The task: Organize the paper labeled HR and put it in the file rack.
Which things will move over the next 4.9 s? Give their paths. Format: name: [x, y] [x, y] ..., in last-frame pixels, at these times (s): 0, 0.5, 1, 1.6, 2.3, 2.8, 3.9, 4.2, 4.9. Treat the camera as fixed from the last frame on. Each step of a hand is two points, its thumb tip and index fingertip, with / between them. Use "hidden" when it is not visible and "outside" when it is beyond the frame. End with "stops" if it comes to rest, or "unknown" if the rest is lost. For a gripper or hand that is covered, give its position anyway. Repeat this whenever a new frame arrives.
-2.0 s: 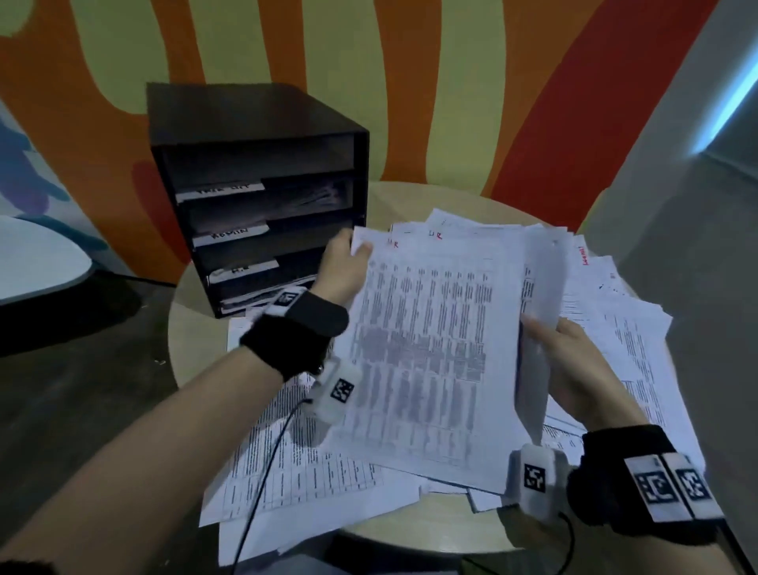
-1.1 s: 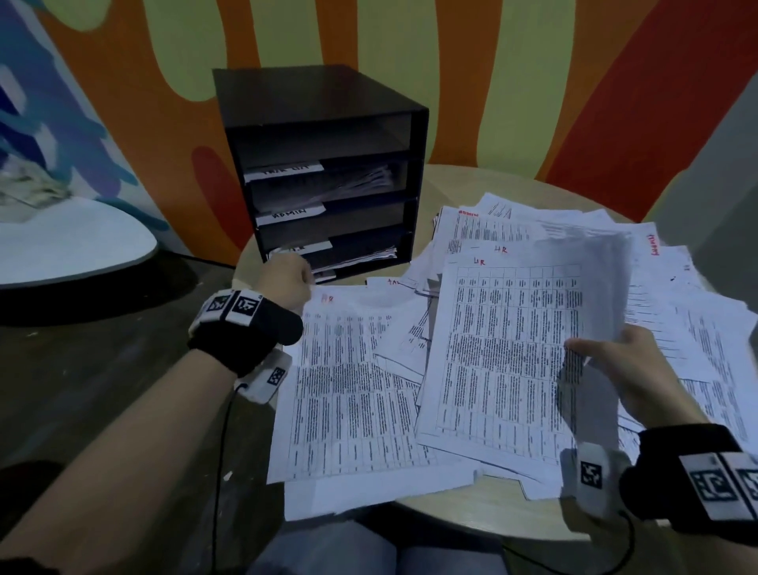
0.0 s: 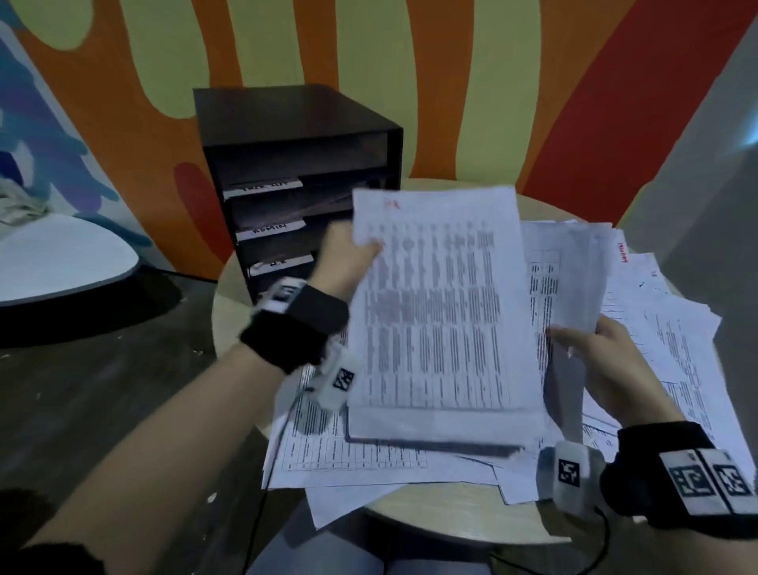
stack of papers labeled HR: [539, 344] [491, 350] [522, 275] [528, 333] [499, 346] [542, 338] [497, 351] [497, 349] [515, 363]
printed sheet labeled HR: [338, 439] [338, 439] [338, 439] [364, 403] [345, 366] [435, 283] hidden hidden hidden
printed sheet labeled HR: hidden hidden hidden hidden hidden [346, 420] [343, 399] [332, 368] [413, 233]
left hand: [379, 243]/[388, 236] [453, 263]/[444, 255] [480, 259]/[466, 236] [328, 340]/[310, 313] [327, 299]/[333, 298] [379, 226]/[387, 215] [294, 334]/[291, 316] [333, 268]/[331, 268] [343, 183]/[350, 172]
right hand: [550, 330]/[547, 327] [540, 331]/[540, 328] [540, 305]/[541, 297] [566, 346]/[575, 343] [549, 364]/[557, 359] [544, 348]/[546, 345] [550, 352]/[553, 339] [551, 354]/[554, 340] [550, 352]/[549, 345]

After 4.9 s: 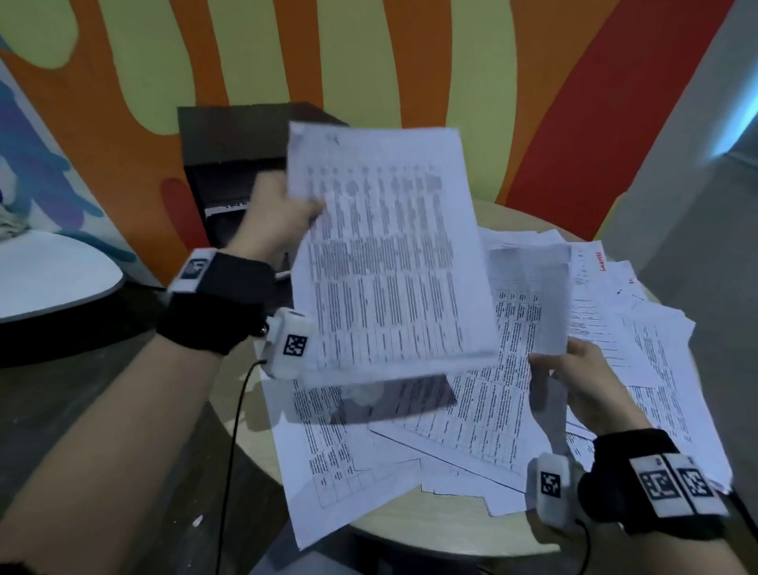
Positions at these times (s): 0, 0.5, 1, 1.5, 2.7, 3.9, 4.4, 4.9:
stack of papers labeled HR: [497, 373] [461, 356] [466, 368] [471, 367] [475, 272] [432, 281] [425, 284] [389, 319]
printed sheet labeled HR: [385, 251] [453, 359] hidden hidden hidden hidden hidden hidden
left hand: [323, 201]/[330, 189] [408, 290]/[403, 287] [293, 362]/[280, 325] [313, 304]/[297, 295] [452, 207]/[469, 218] [379, 253]/[372, 239] [367, 266]/[369, 249] [250, 151]/[228, 114]
right hand: [531, 361]/[530, 354] [527, 320]/[517, 328] [520, 359]/[522, 344] [535, 359]/[532, 346] [543, 241]/[575, 165] [511, 288]/[508, 271] [481, 317]/[485, 297] [475, 329]/[465, 316]

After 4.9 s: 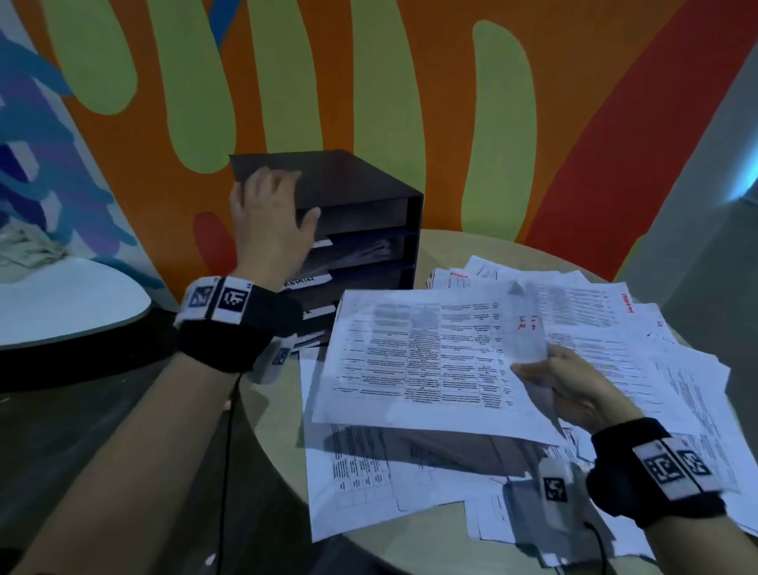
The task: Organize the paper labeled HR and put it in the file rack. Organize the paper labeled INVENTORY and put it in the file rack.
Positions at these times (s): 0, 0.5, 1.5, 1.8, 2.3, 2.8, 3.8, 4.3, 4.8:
stack of papers labeled HR: [432, 359] [378, 324] [353, 290] [360, 290] stops
stack of papers labeled ADMIN: hidden [487, 316] [487, 316] [487, 316] [489, 321] [481, 312] [510, 395] [524, 422] [598, 411]
left hand: [311, 202]/[293, 170] [289, 220]/[287, 204] [284, 228]/[287, 203] [297, 228]/[291, 205] [474, 368]/[474, 309] [467, 353]/[475, 348] [465, 356]/[456, 346] [492, 350]/[482, 365] [451, 352]/[447, 356]
right hand: [514, 370]/[503, 357] [428, 358]/[427, 348] [331, 292]/[330, 297] [409, 315]/[414, 317] [548, 422]/[571, 400] [553, 418]/[572, 393] [589, 411]/[598, 402] [609, 418]/[643, 429] [701, 431]/[692, 422]

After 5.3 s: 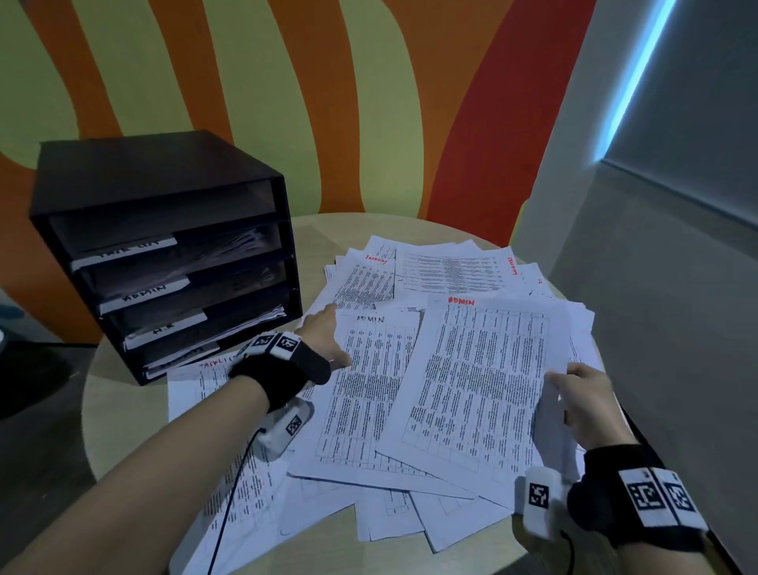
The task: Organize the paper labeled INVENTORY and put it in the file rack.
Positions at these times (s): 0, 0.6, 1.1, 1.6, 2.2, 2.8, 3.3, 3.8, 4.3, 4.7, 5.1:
stack of papers labeled ADMIN: [480, 389] [459, 394] [482, 394] [443, 376] [493, 381] [503, 363] [508, 379] [610, 385] [639, 375] [551, 290] [433, 293]
sheet labeled ADMIN in black: [361, 394] [359, 371] [374, 280] [443, 376] [492, 381] hidden hidden hidden hidden hidden hidden
sheet labeled ADMIN in red: hidden hidden hidden hidden [376, 357] [408, 332] [506, 379] [607, 385] [635, 375] [547, 289] hidden
bunch of printed table sheets: [484, 338] [484, 338] [484, 338] [484, 338] [484, 338] [484, 338] [484, 338] [456, 343] [411, 359] [384, 367] [384, 367]
left hand: [352, 365]/[330, 305] [332, 307]/[327, 312] [303, 234]/[307, 234] [393, 314]/[379, 309] [337, 321]/[329, 317] [346, 289]/[353, 292] [402, 322]/[382, 292] [393, 318]/[356, 290] [320, 341]/[313, 344] [406, 322]/[379, 305] [351, 293]/[360, 275]
right hand: [556, 381]/[571, 381] [531, 394]/[521, 381] [541, 383]/[525, 365] [497, 365]/[493, 356] [553, 383]/[547, 367] [519, 368]/[504, 348] [572, 391]/[564, 374] [679, 420]/[678, 403] [696, 406]/[698, 386] [576, 337]/[592, 322] [523, 326]/[546, 310]

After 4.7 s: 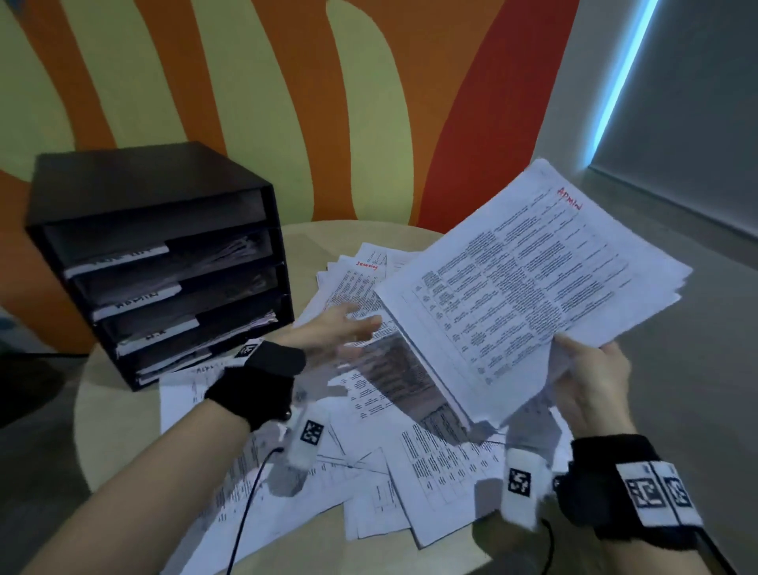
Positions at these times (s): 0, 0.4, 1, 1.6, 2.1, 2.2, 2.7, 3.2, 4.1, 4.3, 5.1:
stack of papers labeled ADMIN: [527, 290] [416, 293] [411, 325] [398, 299] [280, 309] [266, 304] [248, 282] [230, 272] [199, 262] stops
bunch of printed table sheets: [379, 377] [379, 377] [379, 377] [379, 377] [379, 377] [379, 377] [379, 377] [379, 377] [379, 377] [379, 377] [391, 405]
left hand: [390, 323]/[367, 309] [339, 297]/[348, 279] [339, 284]/[330, 269] [216, 221]/[215, 196] [74, 205]/[90, 201] [72, 207]/[88, 202] [68, 207]/[87, 200] [69, 211]/[88, 205] [235, 247]/[242, 234] [319, 299]/[313, 280] [379, 344]/[375, 341]
right hand: [555, 336]/[570, 322] [504, 326]/[526, 310] [474, 329]/[487, 305] [432, 330]/[434, 333] [326, 334]/[309, 322] [310, 326]/[292, 316] [248, 302]/[250, 293] [184, 278]/[199, 270] [418, 334]/[430, 338] [466, 363]/[502, 345] [471, 370]/[469, 368]

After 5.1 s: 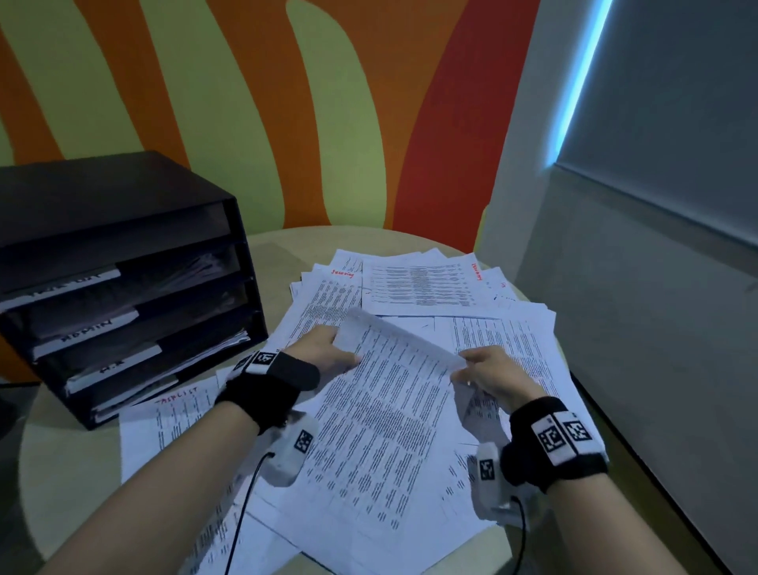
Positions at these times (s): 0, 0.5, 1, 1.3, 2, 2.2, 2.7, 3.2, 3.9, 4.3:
bunch of printed table sheets: [373, 433] [450, 413] [614, 402] [616, 410] [509, 431] [499, 409] [520, 399] [505, 381] [575, 384] [570, 367]
printed sheet with red heading: [424, 286] [424, 286] [424, 286] [424, 286] [424, 286] [424, 286] [424, 286] [422, 284] [416, 337] [406, 334]
left hand: [359, 359]/[354, 356] [380, 348]/[369, 359] [463, 364]/[429, 353] [439, 383]/[435, 373] [427, 372]/[412, 374] [413, 377]/[425, 361] [381, 309]/[363, 309] [371, 300]/[374, 304] [382, 328]/[361, 335] [376, 354]/[342, 323]
right hand: [454, 380]/[452, 378] [508, 394]/[509, 392] [677, 415]/[685, 410] [678, 417]/[687, 417] [556, 407]/[552, 400] [536, 385]/[550, 386] [569, 395]/[563, 380] [562, 394]/[561, 379] [627, 391]/[626, 375] [616, 380]/[617, 360]

